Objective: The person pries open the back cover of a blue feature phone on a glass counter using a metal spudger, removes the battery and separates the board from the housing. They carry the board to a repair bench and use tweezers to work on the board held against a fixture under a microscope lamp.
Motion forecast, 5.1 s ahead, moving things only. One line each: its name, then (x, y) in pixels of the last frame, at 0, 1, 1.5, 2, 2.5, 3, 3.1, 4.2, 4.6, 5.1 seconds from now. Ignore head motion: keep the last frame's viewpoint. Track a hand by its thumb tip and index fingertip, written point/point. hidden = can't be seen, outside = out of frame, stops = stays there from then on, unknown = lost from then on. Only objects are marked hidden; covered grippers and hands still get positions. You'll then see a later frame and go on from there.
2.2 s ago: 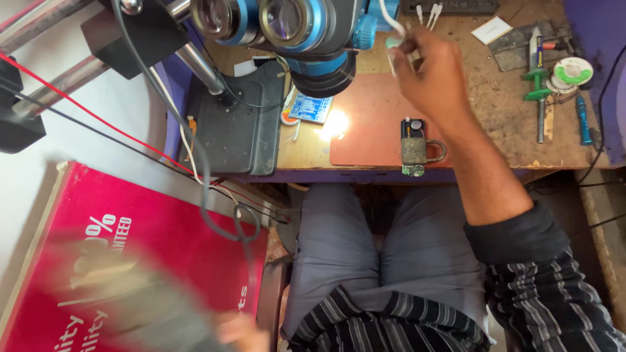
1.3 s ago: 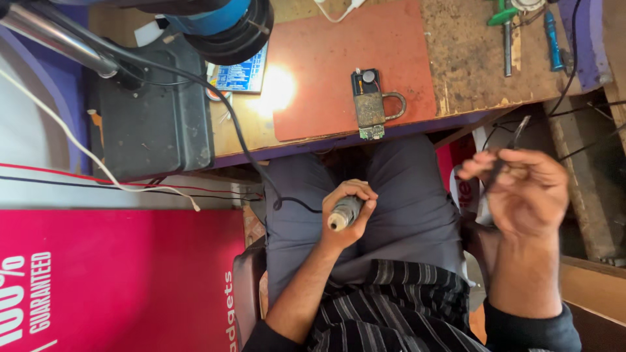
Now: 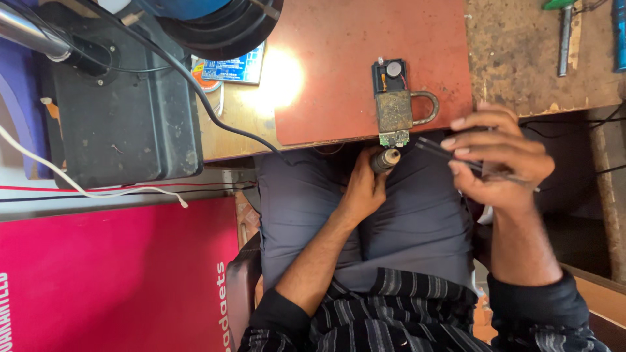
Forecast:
hot air gun handpiece: (384, 160) (383, 158) (388, 158) (386, 158) (383, 157) (373, 161) stops
metal tweezers: (474, 164) (477, 165) (466, 164) (462, 163) (459, 162) (450, 164) stops
right hand: (447, 159)/(459, 155) (447, 161)/(459, 152) (438, 160)/(447, 155) (435, 160)/(441, 153) (429, 158)/(435, 152) (423, 162)/(429, 153) stops

